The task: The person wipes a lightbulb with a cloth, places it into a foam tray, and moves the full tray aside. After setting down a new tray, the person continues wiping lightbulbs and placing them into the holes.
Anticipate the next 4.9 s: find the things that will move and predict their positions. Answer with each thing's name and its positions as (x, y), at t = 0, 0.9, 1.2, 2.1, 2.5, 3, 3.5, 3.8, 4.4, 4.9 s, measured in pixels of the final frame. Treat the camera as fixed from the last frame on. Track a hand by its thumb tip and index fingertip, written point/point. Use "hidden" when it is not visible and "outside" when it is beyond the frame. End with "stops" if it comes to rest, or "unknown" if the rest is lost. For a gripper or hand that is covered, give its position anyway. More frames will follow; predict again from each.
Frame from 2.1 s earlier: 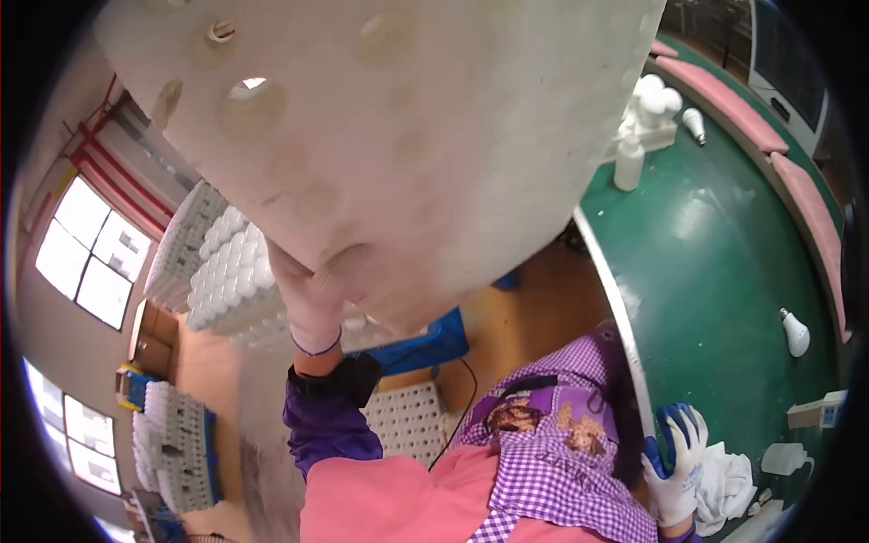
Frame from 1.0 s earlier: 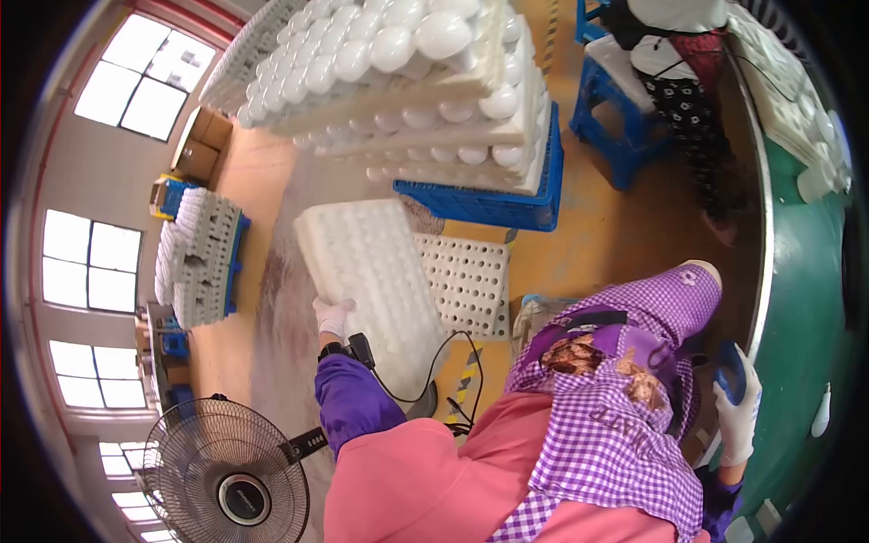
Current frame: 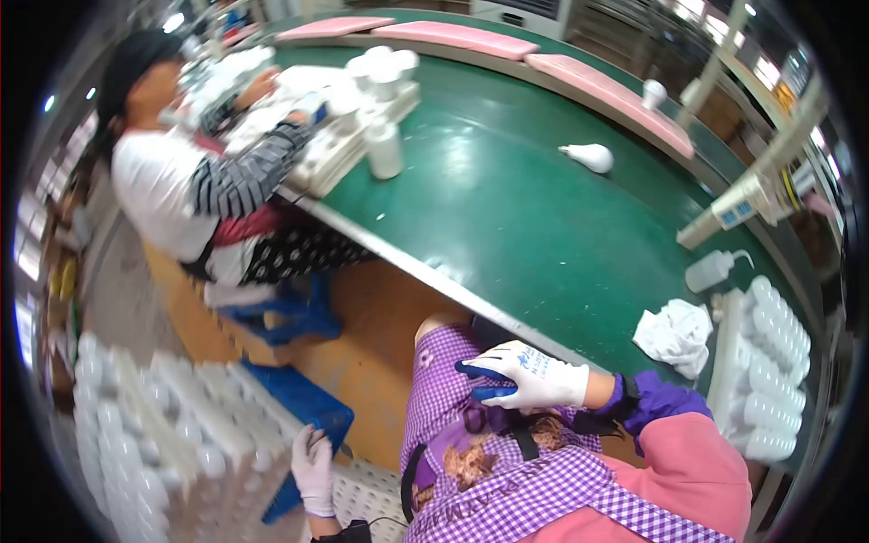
white foam tray of lightbulbs: (755, 373) (755, 373) (755, 373) (771, 406) (783, 423) (748, 411) (742, 400) (730, 378) (700, 342) (615, 265)
white lightbulb: hidden hidden hidden (794, 456) (783, 478) (751, 488) (733, 503) (738, 505) (745, 533) (709, 407)
white lightbulb: hidden hidden hidden (801, 436) (795, 456) (767, 461) (752, 474) (757, 475) (774, 490) (723, 349)
white lightbulb: hidden hidden hidden (795, 459) (785, 481) (750, 492) (731, 503) (736, 504) (734, 527) (686, 408)
left hand: (325, 444)/(309, 426) (671, 374)/(673, 371) (721, 399)/(711, 398) (751, 421)/(741, 415) (729, 446)/(732, 432) (719, 419)/(718, 391) (703, 376)/(693, 339) (697, 356)/(685, 332) (591, 293)/(603, 268) (463, 222)/(487, 203)
right hand: (485, 403)/(465, 367) (677, 427)/(685, 421) (712, 470)/(710, 463) (737, 484)/(737, 470) (719, 520)/(725, 502) (734, 504)/(738, 486) (740, 485)/(737, 473) (750, 389)/(742, 378) (726, 346)/(716, 334) (725, 352)/(720, 336)

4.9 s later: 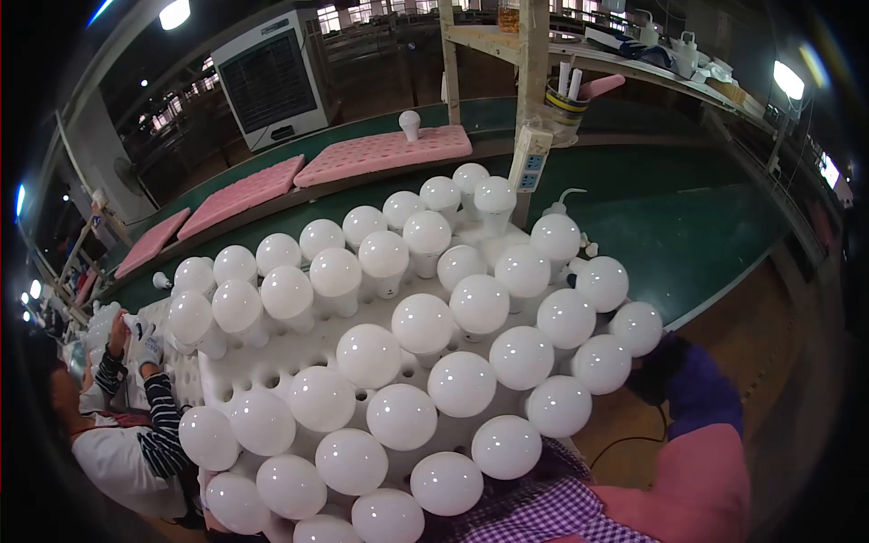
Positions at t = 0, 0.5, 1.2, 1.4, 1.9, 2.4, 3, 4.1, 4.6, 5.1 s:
white foam tray of lightbulbs: (401, 360) (394, 318) (396, 318) (427, 284) (444, 298) stops
white lightbulb: (635, 329) (589, 347) (566, 371) (567, 359) (554, 357) (596, 348) (605, 342) (588, 359) (582, 352) (583, 353)
white lightbulb: (602, 284) (560, 301) (545, 317) (548, 303) stops
white lightbulb: (602, 364) (542, 368) (519, 380) (526, 360) stops
small off-white sponge piece: (588, 246) (588, 246) (588, 246) (588, 246) (588, 246) (588, 246) (588, 246) (588, 246) (598, 234) (626, 332)
left hand: (301, 393)/(310, 362) (264, 382)/(267, 360) (229, 393)/(228, 383) (238, 365)/(216, 335) (572, 354)/(590, 338) (620, 361)/(590, 312) (621, 351)/(595, 316) (609, 366)/(579, 333) (602, 354)/(572, 333) (606, 354)/(577, 333)
right hand: (607, 282)/(593, 274) (550, 288)/(540, 280) (549, 300)/(537, 294) (553, 286)/(546, 275) (607, 249)/(584, 253) (654, 288)/(618, 315) (635, 328)/(625, 302) (625, 247)/(620, 240) (600, 241)/(597, 232) (635, 340)/(630, 320)

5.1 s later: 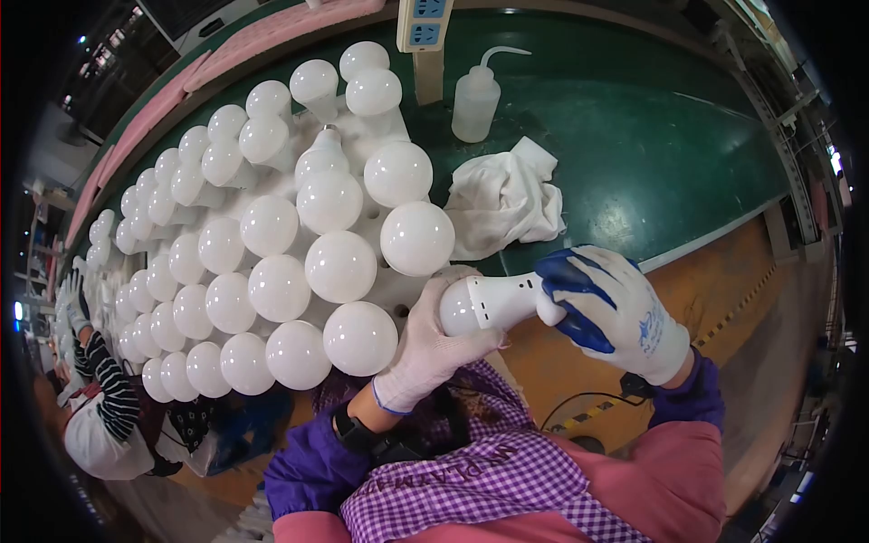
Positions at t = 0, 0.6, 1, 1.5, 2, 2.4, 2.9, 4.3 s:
white lightbulb: (489, 304) (498, 306) (499, 306) (513, 291) (510, 286) (516, 280) (528, 289) (497, 259)
small off-white sponge piece: (549, 307) (561, 303) (544, 319) (548, 293) (588, 262) (595, 261) (589, 253) (589, 166)
white cloth: (502, 202) (502, 202) (502, 202) (502, 202) (502, 202) (502, 202) (502, 202) (553, 226)
left hand: (504, 339)/(475, 280) (511, 345)/(491, 277) (525, 344)/(495, 275) (535, 329)/(489, 260) (486, 288)/(517, 274) (528, 319)/(499, 246) (540, 338)/(511, 252) (442, 250)/(509, 254)
right hand: (564, 319)/(558, 293) (581, 318)/(570, 285) (566, 339)/(556, 306) (557, 322)/(556, 290) (584, 286)/(598, 258) (592, 287)/(584, 252) (593, 285)/(592, 246) (575, 232)/(568, 198)

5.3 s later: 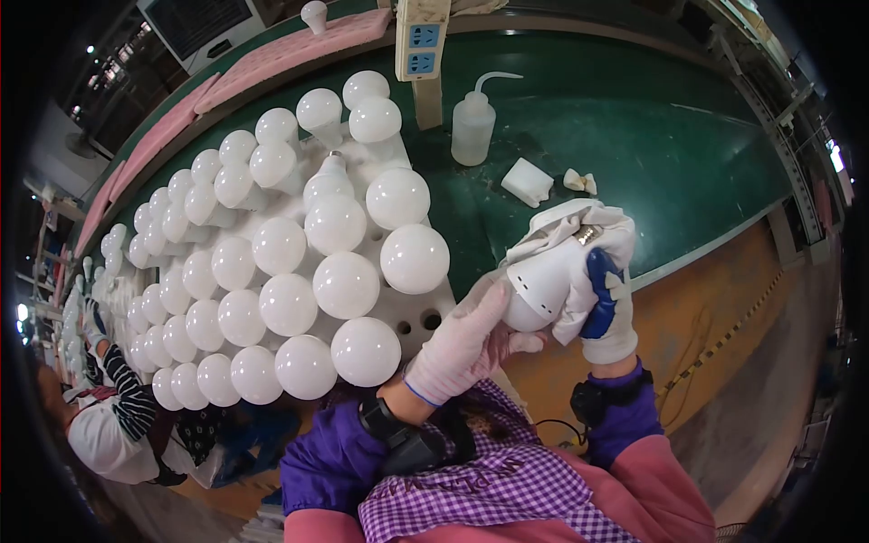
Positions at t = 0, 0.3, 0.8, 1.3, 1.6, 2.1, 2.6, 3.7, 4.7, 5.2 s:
white lightbulb: (543, 286) (531, 263) (515, 271) (344, 68) stops
white lightbulb: (414, 259) (414, 259) (414, 259) (402, 257) (438, 267) (504, 287) (511, 286) (521, 295) (515, 289) (494, 279)
white cloth: (581, 247) (560, 264) (465, 222) stops
left hand: (496, 276)/(527, 268) (529, 313)/(488, 244) (520, 325)/(469, 261) (458, 298)/(475, 238) (417, 297)/(434, 241) (518, 343)/(469, 252) (524, 332)/(476, 248) (456, 272)/(514, 280) (482, 309)/(501, 271) (455, 293)/(491, 274)
right hand: (590, 253)/(585, 230) (550, 278)/(555, 238) (550, 251)/(566, 199) (573, 109)/(574, 86) (528, 208)/(507, 202) (599, 239)/(553, 228) (585, 256)/(546, 239) (546, 286)/(541, 238) (572, 242)/(533, 239) (616, 177)/(612, 159)

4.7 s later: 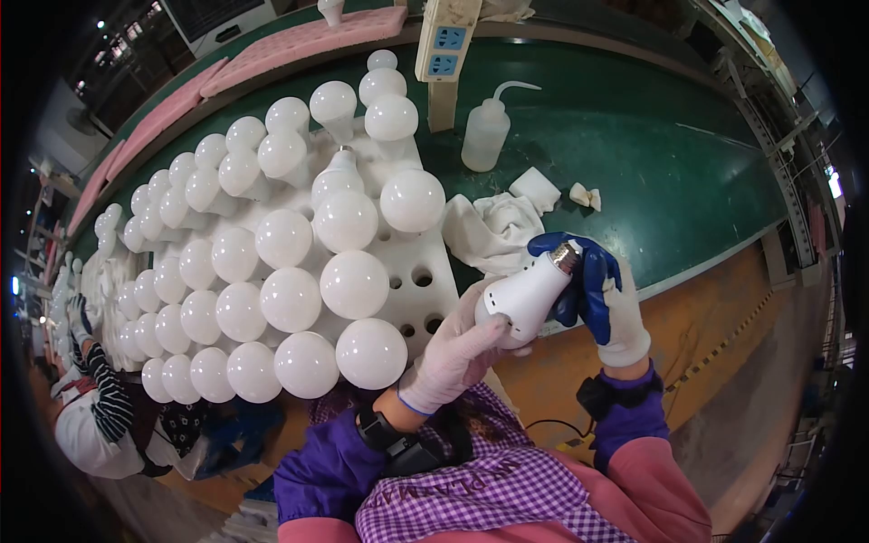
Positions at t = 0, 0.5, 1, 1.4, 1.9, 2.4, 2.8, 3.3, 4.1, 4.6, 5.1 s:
white lightbulb: (523, 297) (503, 286) (496, 275) (501, 273) (506, 285) (528, 294) (527, 287) (538, 285) (510, 285) (496, 279) (503, 292)
small off-white sponge piece: (585, 197) (585, 197) (577, 204) (553, 243) (561, 253) (593, 275) (593, 275) (581, 268) (583, 216) stops
white cloth: (492, 231) (492, 231) (492, 231) (492, 231) (492, 231) (492, 231) (492, 231) (492, 231) (492, 231) (494, 221) (516, 268)
left hand: (497, 317)/(511, 280) (468, 299)/(501, 281) (453, 283)/(496, 274) (515, 307)/(487, 259) (521, 327)/(482, 265) (503, 291)/(489, 259) (525, 324)/(501, 265) (512, 324)/(538, 304) (513, 331)/(474, 257) (454, 287)/(484, 269) (465, 290)/(489, 272)
right hand: (588, 256)/(547, 250) (626, 194)/(623, 176) (576, 217)/(578, 201) (540, 262)/(553, 235) (549, 265)/(558, 245) (575, 286)/(601, 264) (569, 284)/(593, 268) (563, 274)/(581, 260) (582, 223)/(596, 198) (526, 257)/(528, 215) (547, 275)/(538, 211)

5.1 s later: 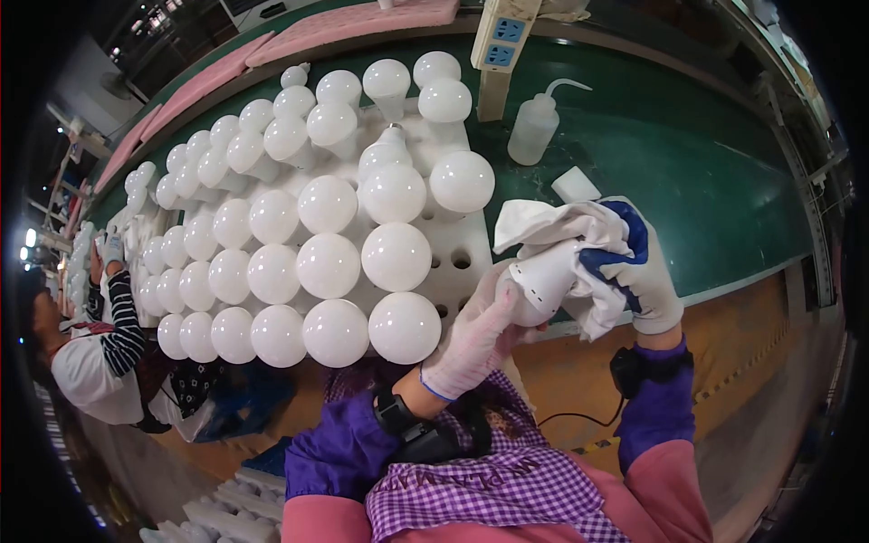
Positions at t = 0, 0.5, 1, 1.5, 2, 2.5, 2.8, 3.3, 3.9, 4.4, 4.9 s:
white lightbulb: (540, 282) (541, 279) (541, 257) (553, 277) (548, 265) (532, 261) (564, 261) (470, 85) stops
white lightbulb: (405, 327) (405, 327) (405, 327) (405, 327) (405, 327) (405, 327) (405, 327) (417, 330) (540, 321) (544, 302) (544, 298)
white cloth: (577, 244) (576, 236) (564, 248) (588, 227) (568, 268) (521, 231) stops
left hand: (507, 275)/(529, 261) (541, 299)/(516, 250) (540, 290)/(516, 240) (517, 275)/(545, 266) (544, 305)/(506, 241) (539, 315)/(488, 255) (537, 322)/(514, 260) (419, 356)/(437, 319) (547, 375)/(510, 278) (553, 346)/(524, 266) (551, 339)/(524, 261)
right hand: (586, 270)/(583, 207) (581, 244)/(590, 208) (569, 255)/(564, 240) (586, 260)/(595, 233) (549, 287)/(570, 243) (589, 256)/(593, 210) (616, 214)/(597, 213) (607, 175)/(594, 153) (639, 293)/(587, 270) (608, 283)/(597, 260) (603, 288)/(588, 259)

